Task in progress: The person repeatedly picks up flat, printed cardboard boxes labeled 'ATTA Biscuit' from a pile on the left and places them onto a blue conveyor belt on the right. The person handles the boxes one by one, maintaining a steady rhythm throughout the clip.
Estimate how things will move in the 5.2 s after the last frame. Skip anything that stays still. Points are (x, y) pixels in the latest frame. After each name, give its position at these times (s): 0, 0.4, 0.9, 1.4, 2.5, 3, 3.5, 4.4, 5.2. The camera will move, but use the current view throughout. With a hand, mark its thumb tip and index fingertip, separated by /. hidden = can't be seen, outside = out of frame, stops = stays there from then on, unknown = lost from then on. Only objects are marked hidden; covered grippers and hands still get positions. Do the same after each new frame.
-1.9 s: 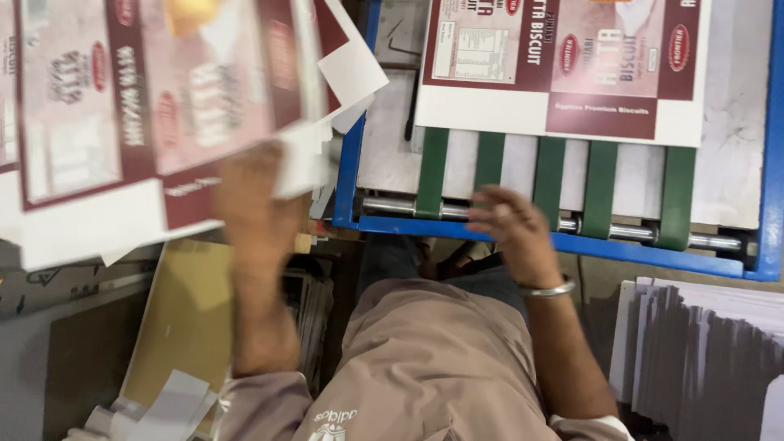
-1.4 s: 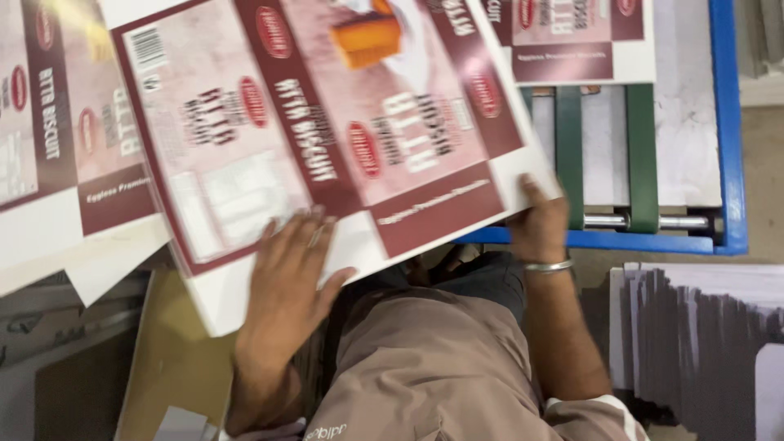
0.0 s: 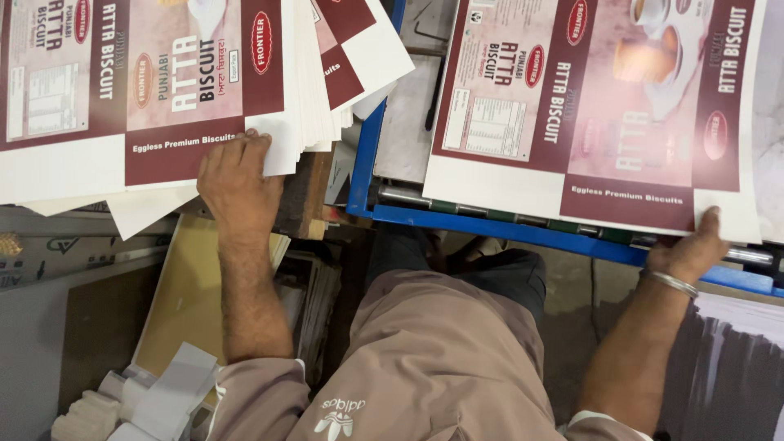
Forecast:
printed ATTA Biscuit carton sheet: (600, 96) (604, 67) (604, 67) (604, 67) hidden hidden hidden hidden hidden
printed ATTA Biscuit carton sheet: (147, 83) (147, 83) (138, 92) (272, 179) (556, 125) (424, 141) (424, 141) hidden hidden
printed ATTA Biscuit carton sheet: hidden hidden hidden (135, 136) (135, 136) (135, 136) (76, 164) (597, 118) (599, 118)
left hand: (277, 158)/(266, 136) (283, 176)/(266, 140) (262, 175)/(249, 139) (452, 256)/(451, 226) (389, 286)/(380, 279) (296, 134)/(282, 108) (219, 108)/(217, 78) (286, 148)/(273, 122) (272, 159)/(262, 145)
right hand: (714, 210)/(713, 208) (542, 291)/(541, 285) (512, 328)/(517, 327) (487, 219)/(477, 193) (723, 221)/(720, 210) (679, 250)/(664, 238) (587, 207)/(574, 196) (752, 252)/(741, 231) (725, 229)/(723, 225)

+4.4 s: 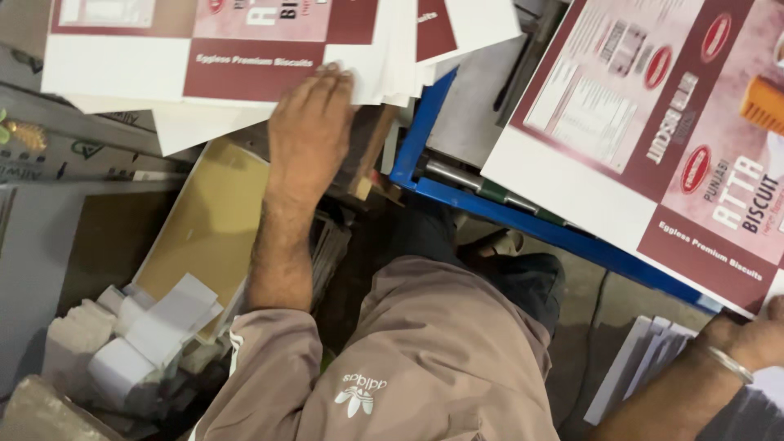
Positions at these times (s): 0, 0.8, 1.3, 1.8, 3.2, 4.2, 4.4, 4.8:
printed ATTA Biscuit carton sheet: (668, 135) (683, 134) (698, 91) (698, 91) hidden hidden hidden hidden
printed ATTA Biscuit carton sheet: (211, 47) (211, 47) (216, 19) (229, 52) (666, 151) (758, 87) stops
printed ATTA Biscuit carton sheet: hidden hidden hidden hidden (215, 38) (186, 38) (322, 66) (490, 108)
left hand: (352, 101)/(347, 71) (334, 110)/(330, 93) (307, 106)/(301, 77) (320, 94)/(326, 61) (326, 107)/(332, 79) (288, 79)/(291, 52) (424, 164)/(427, 117) (468, 247)/(471, 189)
right hand: (783, 300)/(776, 277) (763, 273)/(761, 268) (705, 258)/(691, 250) (601, 229)/(591, 206) (736, 317)/(744, 309) (634, 234)/(624, 218) (564, 226)/(553, 197) (633, 202)/(641, 189)

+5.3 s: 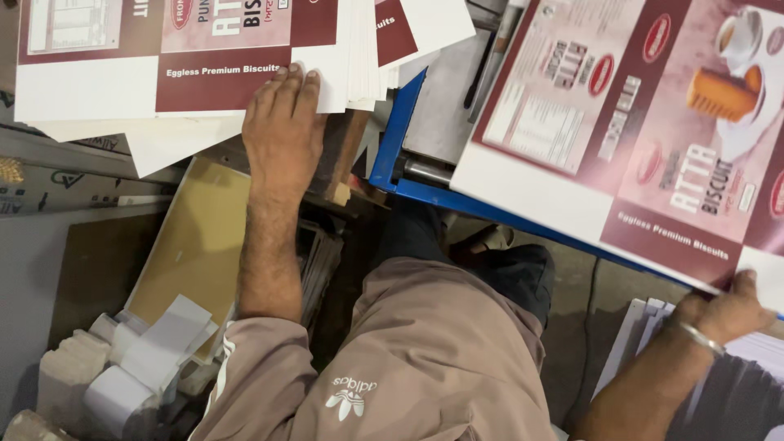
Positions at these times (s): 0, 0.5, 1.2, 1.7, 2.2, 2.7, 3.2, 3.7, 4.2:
printed ATTA Biscuit carton sheet: (643, 123) (642, 146) (757, 62) (757, 62) (757, 62) hidden hidden hidden hidden
printed ATTA Biscuit carton sheet: (181, 55) (181, 55) (176, 13) (245, 33) (535, 108) (648, 117) (635, 143) (647, 103) outside
left hand: (322, 111)/(312, 75) (314, 111)/(309, 90) (250, 94)/(250, 65) (331, 119)/(328, 96) (426, 201)/(423, 155) (325, 107)/(327, 85) (322, 116)/(326, 94) (331, 132)/(332, 101) (309, 131)/(300, 91)
right hand: (748, 274)/(762, 263) (726, 315)/(742, 300) (648, 233)/(637, 224) (562, 208)/(551, 184) (673, 209)/(690, 192) (748, 277)/(758, 263) (708, 311)/(724, 300) (693, 243)/(683, 238) (641, 256)/(628, 243)

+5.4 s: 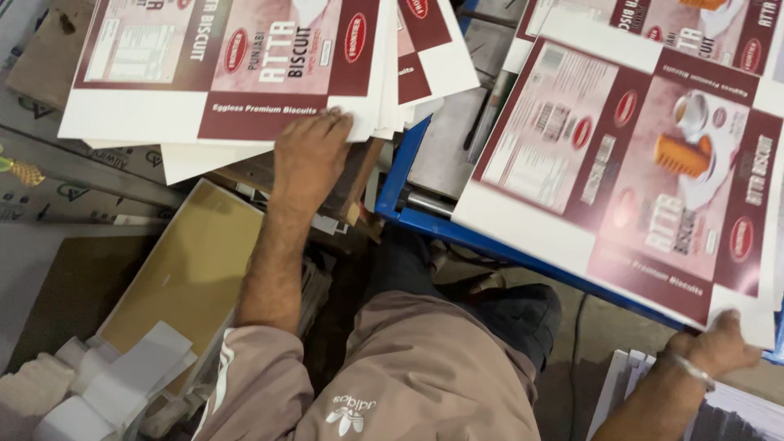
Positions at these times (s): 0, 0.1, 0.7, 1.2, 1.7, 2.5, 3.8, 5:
printed ATTA Biscuit carton sheet: (625, 178) (622, 190) (619, 173) (663, 124) (663, 124) (663, 124) hidden hidden
printed ATTA Biscuit carton sheet: (223, 59) (223, 59) (223, 59) (223, 59) (223, 59) (245, 52) (613, 137) hidden
printed ATTA Biscuit carton sheet: hidden hidden hidden hidden hidden hidden (236, 68) (549, 116)
left hand: (346, 141)/(348, 118) (348, 151)/(347, 123) (343, 138)/(337, 119) (345, 140)/(323, 117) (340, 143)/(317, 122) (332, 124)/(336, 106) (310, 158)/(320, 132) (395, 185)/(381, 139)
right hand: (728, 311)/(747, 302) (722, 329)/(737, 322) (716, 295)/(723, 284) (645, 283)/(643, 276) (637, 290)/(639, 283) (557, 253)/(547, 236) (704, 253)/(712, 243) (676, 226)/(689, 209)

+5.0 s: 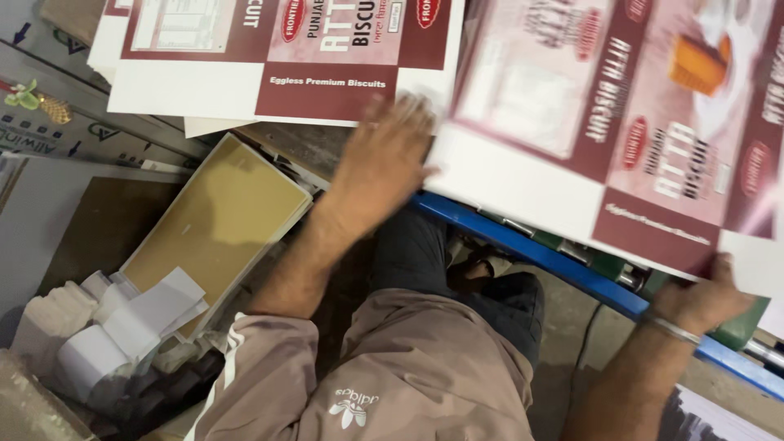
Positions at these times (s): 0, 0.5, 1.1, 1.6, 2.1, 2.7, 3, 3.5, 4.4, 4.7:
printed ATTA Biscuit carton sheet: (625, 116) (684, 157) (688, 172) (700, 133) (700, 133) hidden hidden hidden hidden hidden
printed ATTA Biscuit carton sheet: (282, 55) (282, 55) (291, 23) (295, 30) (412, 96) (662, 148) (670, 182) (657, 213) (690, 133) (690, 133)
printed ATTA Biscuit carton sheet: hidden hidden hidden hidden (265, 43) (265, 43) (265, 43) (265, 43) (277, 23) (375, 78)
left hand: (436, 170)/(428, 117) (364, 119)/(365, 88) (351, 107)/(358, 91) (346, 134)/(357, 97) (495, 202)/(511, 164) (396, 107)/(390, 60) (365, 115)/(380, 90) (365, 105)/(365, 82) (340, 110)/(354, 76) (469, 189)/(483, 143)
right hand: (729, 250)/(747, 232) (754, 326)/(768, 328) (736, 342)/(748, 341) (661, 284)/(655, 273) (564, 237)/(554, 204) (757, 308)/(766, 297) (751, 344)/(759, 338) (720, 381)/(729, 368) (662, 291)/(652, 277) (568, 246)/(554, 220)

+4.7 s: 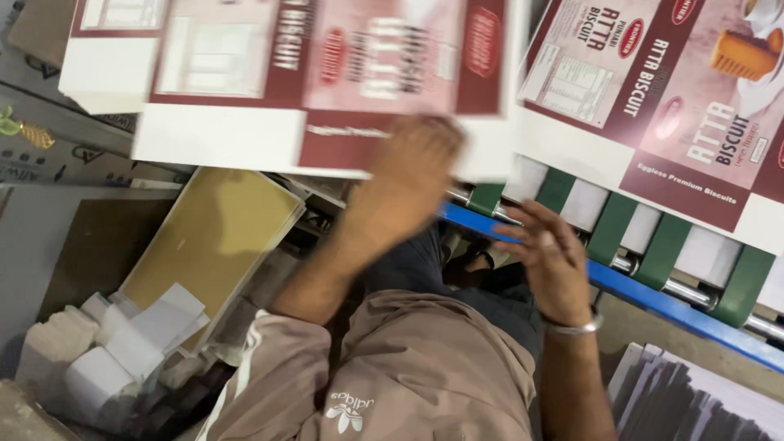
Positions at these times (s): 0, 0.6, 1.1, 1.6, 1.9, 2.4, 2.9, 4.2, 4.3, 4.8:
printed ATTA Biscuit carton sheet: (333, 80) (599, 109) (658, 144) (652, 168) (665, 136) (686, 99) (686, 99) hidden hidden hidden
printed ATTA Biscuit carton sheet: (108, 47) (108, 47) (108, 47) (108, 47) (108, 47) (227, 8) (353, 65) (639, 179) (646, 166) (671, 129)
left hand: (445, 183)/(454, 136) (388, 128)/(368, 73) (347, 107)/(345, 70) (345, 103)/(342, 76) (347, 112)/(342, 83) (305, 103)/(305, 75) (435, 175)/(446, 140) (346, 112)/(331, 69) (341, 109)/(331, 71) (334, 113)/(329, 80)
right hand: (549, 233)/(534, 208) (720, 249)/(739, 236) (756, 311)/(769, 306) (718, 336)/(737, 321) (720, 279)/(720, 277) (654, 266)/(643, 254) (524, 216)/(514, 188) (720, 347)/(738, 334) (729, 336)/(744, 322) (684, 265)/(677, 261)

